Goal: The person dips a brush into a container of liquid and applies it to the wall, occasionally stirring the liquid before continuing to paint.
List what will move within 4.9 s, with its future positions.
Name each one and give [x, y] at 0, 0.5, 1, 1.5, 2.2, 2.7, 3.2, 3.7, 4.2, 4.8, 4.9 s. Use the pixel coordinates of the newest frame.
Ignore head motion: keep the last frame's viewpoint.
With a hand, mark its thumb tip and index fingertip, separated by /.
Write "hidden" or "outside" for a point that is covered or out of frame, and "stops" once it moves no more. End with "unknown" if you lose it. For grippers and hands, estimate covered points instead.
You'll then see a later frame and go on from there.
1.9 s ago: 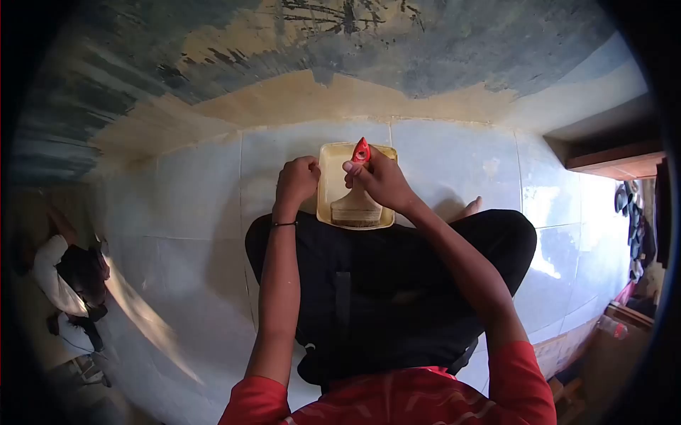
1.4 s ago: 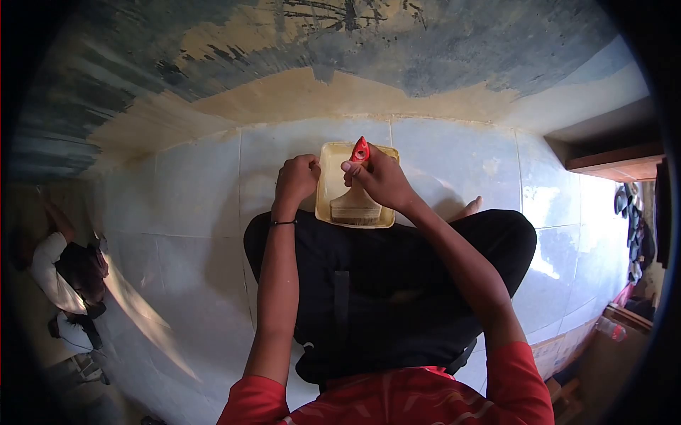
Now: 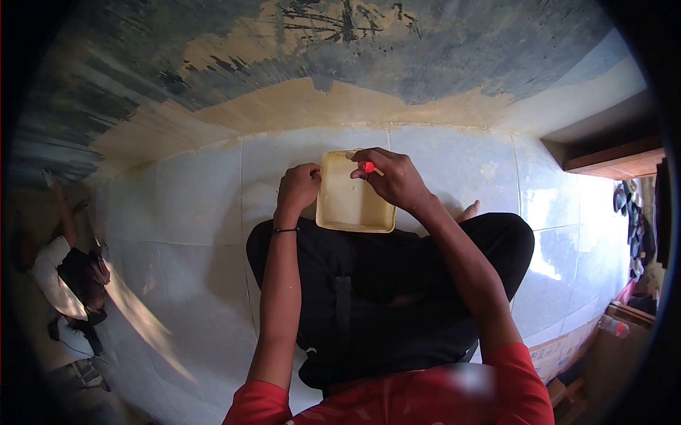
wide paintbrush with red-tipped handle: [364, 166] [370, 155] [346, 203] [346, 204] [388, 167] [389, 165] [382, 163] [394, 164] [425, 102] [477, 71] [511, 68]
right hand: [358, 174]/[359, 161] [364, 157]/[369, 146] [333, 197]/[344, 189] [331, 198]/[343, 193] [382, 140]/[397, 143] [374, 150]/[388, 147] [371, 150]/[383, 150] [389, 136]/[400, 129] [425, 102]/[428, 94] [484, 76]/[495, 73] [533, 82]/[544, 80]

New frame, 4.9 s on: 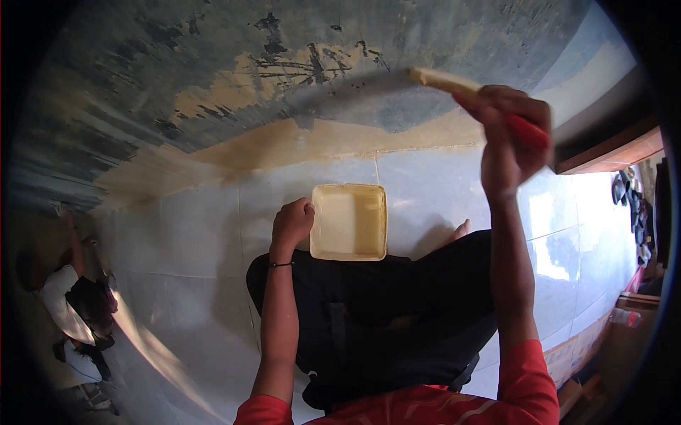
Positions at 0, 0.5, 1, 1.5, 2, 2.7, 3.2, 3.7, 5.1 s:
wide paintbrush with red-tipped handle: [466, 96] [464, 102] [420, 153] [410, 156] [422, 173] [404, 164] [417, 139] [420, 132] [394, 174]
right hand: [490, 106]/[502, 101] [464, 143]/[469, 156] [416, 128]/[420, 133] [414, 142]/[419, 143] [429, 179]/[435, 190] [401, 172]/[404, 176] [417, 163]/[408, 161] [420, 160]/[409, 157] [394, 181]/[392, 186]

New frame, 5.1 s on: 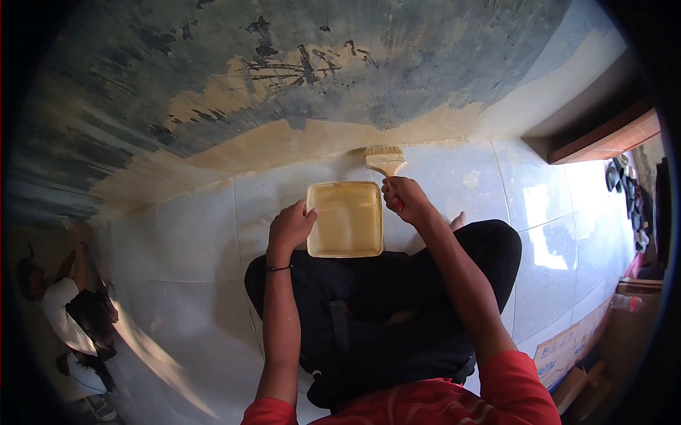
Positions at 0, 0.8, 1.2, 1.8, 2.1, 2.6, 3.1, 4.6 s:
wide paintbrush with red-tipped handle: [387, 170] [384, 154] [394, 134] [409, 113] [400, 119] [379, 143] [372, 162] [377, 146]
left hand: [315, 211]/[307, 210] [314, 213]/[305, 206] [318, 208]/[301, 192] stops
right hand: [387, 177]/[386, 182] [384, 165]/[385, 175] [402, 149]/[390, 159] [413, 140]/[398, 142] [402, 143]/[389, 146] [379, 162]/[370, 168] [375, 173]/[368, 183] [381, 171]/[371, 172]

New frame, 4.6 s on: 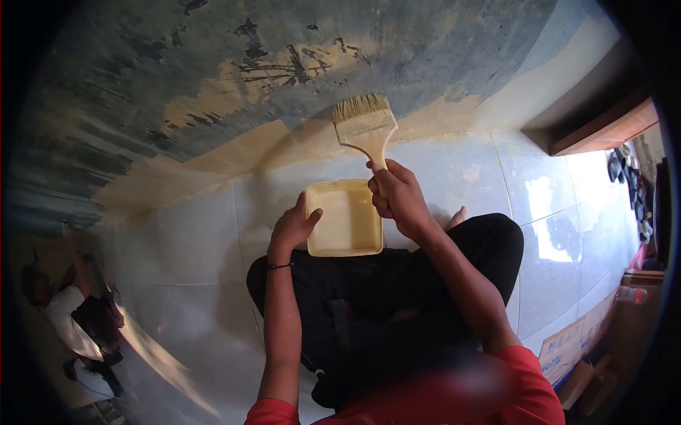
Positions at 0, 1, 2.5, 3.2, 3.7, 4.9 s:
wide paintbrush with red-tipped handle: [371, 142] [363, 171] [346, 159] [340, 166] [332, 163] [325, 149]
left hand: [321, 212]/[302, 192] [320, 212]/[305, 192] [347, 168]/[368, 177] [341, 172]/[352, 182] [336, 170]/[346, 179] [325, 160]/[340, 167]
right hand: [377, 167]/[367, 170] [363, 183]/[361, 190] [350, 193]/[350, 196] [400, 190]/[408, 181] [387, 204]/[391, 192] [381, 208]/[388, 198]

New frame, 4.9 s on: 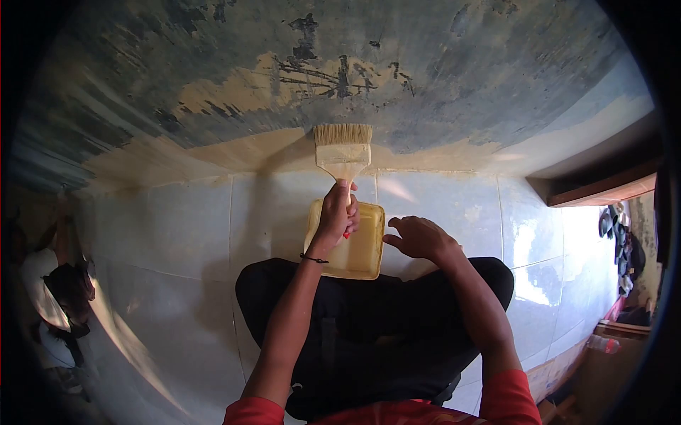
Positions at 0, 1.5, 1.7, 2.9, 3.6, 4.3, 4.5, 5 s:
wide paintbrush with red-tipped handle: [344, 169] [351, 187] [351, 184] [347, 174] [353, 189] stops
left hand: [342, 181]/[355, 190] [349, 193]/[359, 204] [348, 191]/[359, 204] [346, 188]/[357, 198] [352, 195]/[361, 206] [355, 195]/[363, 198] stops

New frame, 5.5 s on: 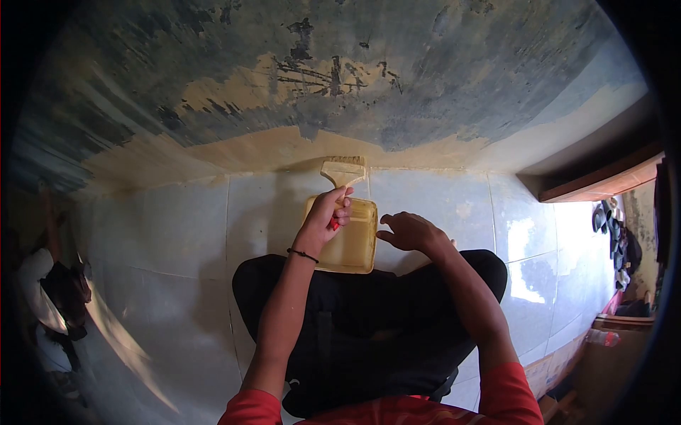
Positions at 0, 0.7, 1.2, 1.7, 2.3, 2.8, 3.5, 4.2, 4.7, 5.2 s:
wide paintbrush with red-tipped handle: [342, 180] [334, 162] [340, 162] [352, 178] [356, 187] [354, 187] [363, 182] [306, 175] [300, 168] [299, 161]
left hand: [344, 187]/[350, 191] [333, 186]/[347, 184] [341, 184]/[351, 180] [352, 194]/[361, 192] [354, 194]/[362, 198] [352, 191]/[361, 194] [360, 190]/[369, 194] [311, 180]/[318, 181] [313, 181]/[318, 179] [312, 181]/[316, 170]

